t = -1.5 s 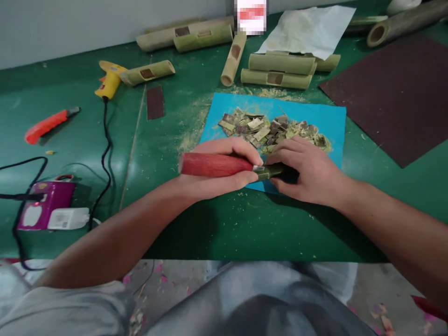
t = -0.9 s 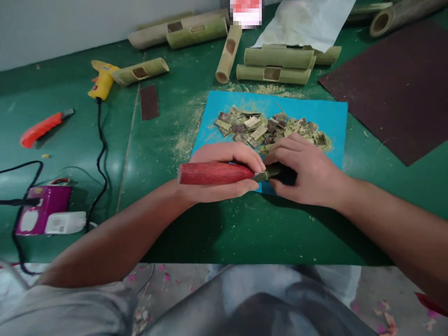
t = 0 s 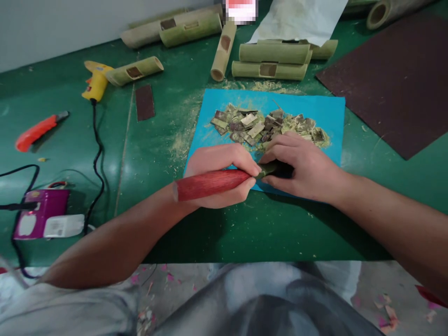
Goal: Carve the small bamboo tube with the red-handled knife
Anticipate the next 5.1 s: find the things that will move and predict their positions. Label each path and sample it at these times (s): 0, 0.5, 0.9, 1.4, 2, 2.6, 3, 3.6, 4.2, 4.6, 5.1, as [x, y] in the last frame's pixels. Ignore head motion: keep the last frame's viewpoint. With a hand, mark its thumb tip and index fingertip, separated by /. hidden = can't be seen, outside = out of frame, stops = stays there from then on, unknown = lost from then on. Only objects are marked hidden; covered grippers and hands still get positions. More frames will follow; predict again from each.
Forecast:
red-handled carving knife: [216, 182] [209, 174] [215, 174] [215, 173] [215, 170] [217, 171] [204, 181] [216, 180] [218, 181] [213, 176] [218, 181]
left hand: [256, 179]/[257, 182] [256, 178]/[254, 175] [258, 184]/[258, 176] [258, 178]/[257, 178] [257, 178]/[256, 175] [257, 175]/[254, 174] [248, 174]/[245, 180] [261, 186]/[259, 181] [260, 181]/[261, 181] [256, 178]/[256, 176] [259, 181]/[260, 180]

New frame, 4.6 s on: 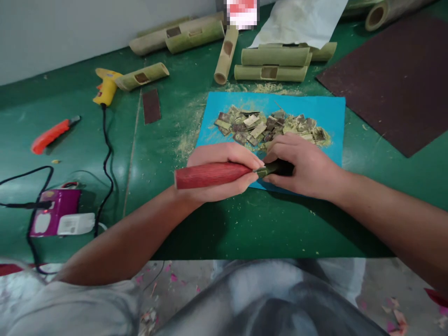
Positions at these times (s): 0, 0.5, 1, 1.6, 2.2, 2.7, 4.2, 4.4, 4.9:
red-handled carving knife: [217, 175] [222, 179] [203, 174] [222, 178] [207, 186] [212, 180] stops
left hand: [259, 176]/[259, 175] [262, 179]/[262, 178] [249, 170]/[248, 173] [261, 182]/[262, 177] [250, 175]/[248, 182] [254, 174]/[255, 179] [254, 173]/[251, 176] stops

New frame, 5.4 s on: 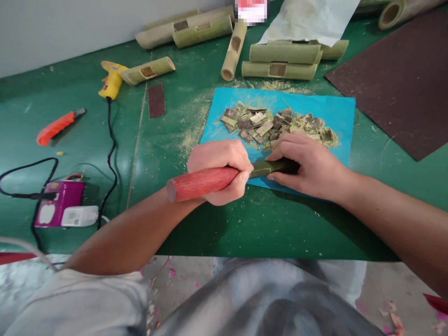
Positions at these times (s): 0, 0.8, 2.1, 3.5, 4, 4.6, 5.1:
red-handled carving knife: [206, 182] [200, 169] [189, 140] [225, 157] [220, 156] [226, 153] [221, 154]
small dark green bamboo tube: [260, 168] [256, 168] [251, 163] [269, 161] [265, 160] [271, 159] [266, 159]
left hand: [252, 170]/[246, 182] [249, 162]/[244, 174] [239, 126]/[239, 137] [265, 167]/[262, 159] [256, 154]/[256, 158] [264, 160]/[264, 156] [259, 153]/[256, 158]

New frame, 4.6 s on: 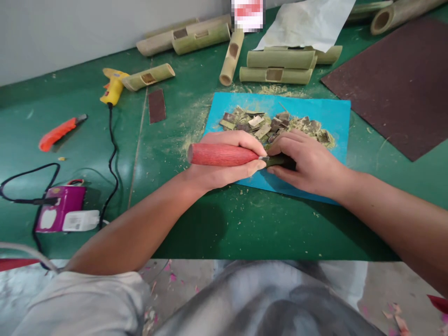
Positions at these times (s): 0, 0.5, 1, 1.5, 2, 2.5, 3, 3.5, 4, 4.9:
red-handled carving knife: [225, 156] [220, 158] [203, 158] [217, 155] [223, 157] [208, 166] [194, 158] [199, 160] [197, 160] [206, 150]
small dark green bamboo tube: [270, 161] [265, 162] [255, 162] [262, 162] [267, 162] [257, 163] [252, 162] [253, 163] [252, 163] [254, 167]
left hand: [263, 162]/[263, 159] [257, 156]/[255, 161] [245, 151]/[238, 161] [260, 156]/[255, 156] [261, 163]/[261, 161] [249, 155]/[246, 164] [234, 147]/[235, 159] [239, 149]/[238, 159] [236, 148]/[238, 159] [252, 139]/[242, 154]
right hand: [270, 168]/[269, 163] [270, 167]/[271, 163] [270, 166]/[271, 162] [271, 168]/[270, 164] [271, 168]/[269, 163] [271, 167]/[270, 163] [271, 168]/[270, 164] [271, 168]/[269, 163] [270, 167]/[270, 163] [267, 174]/[269, 173]

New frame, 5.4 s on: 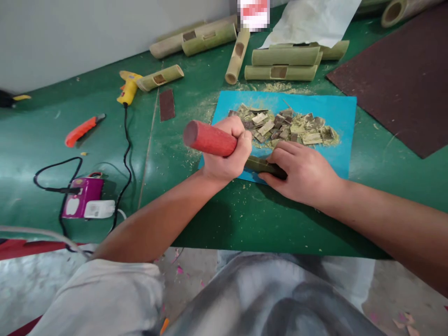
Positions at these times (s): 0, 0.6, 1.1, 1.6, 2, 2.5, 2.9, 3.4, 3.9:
red-handled carving knife: [214, 141] [213, 127] [214, 128] [210, 131] [211, 120] [210, 129] [210, 135] [209, 124] [222, 117]
left hand: [255, 131]/[239, 152] [254, 122]/[241, 143] [254, 126]/[241, 144] [252, 129]/[236, 155] [242, 118]/[246, 139] unknown

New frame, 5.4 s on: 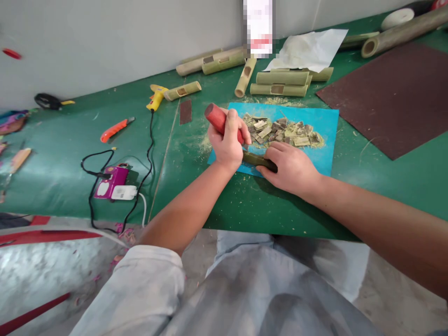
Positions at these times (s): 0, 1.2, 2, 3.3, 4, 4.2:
red-handled carving knife: [221, 122] [227, 113] [220, 115] [228, 143] [232, 145] [241, 143]
small dark green bamboo tube: [251, 160] [254, 160] [251, 161] [255, 165] [266, 163] [271, 165]
left hand: [230, 107]/[234, 126] [248, 106]/[240, 130] [234, 94]/[236, 124] [246, 137]/[252, 142] [266, 146]/[258, 141] [271, 145]/[261, 143]
right hand: [260, 166]/[265, 166] [259, 167]/[268, 168] [262, 168]/[266, 166] [269, 167]/[270, 160] [268, 166]/[273, 163] [271, 168]/[276, 167]

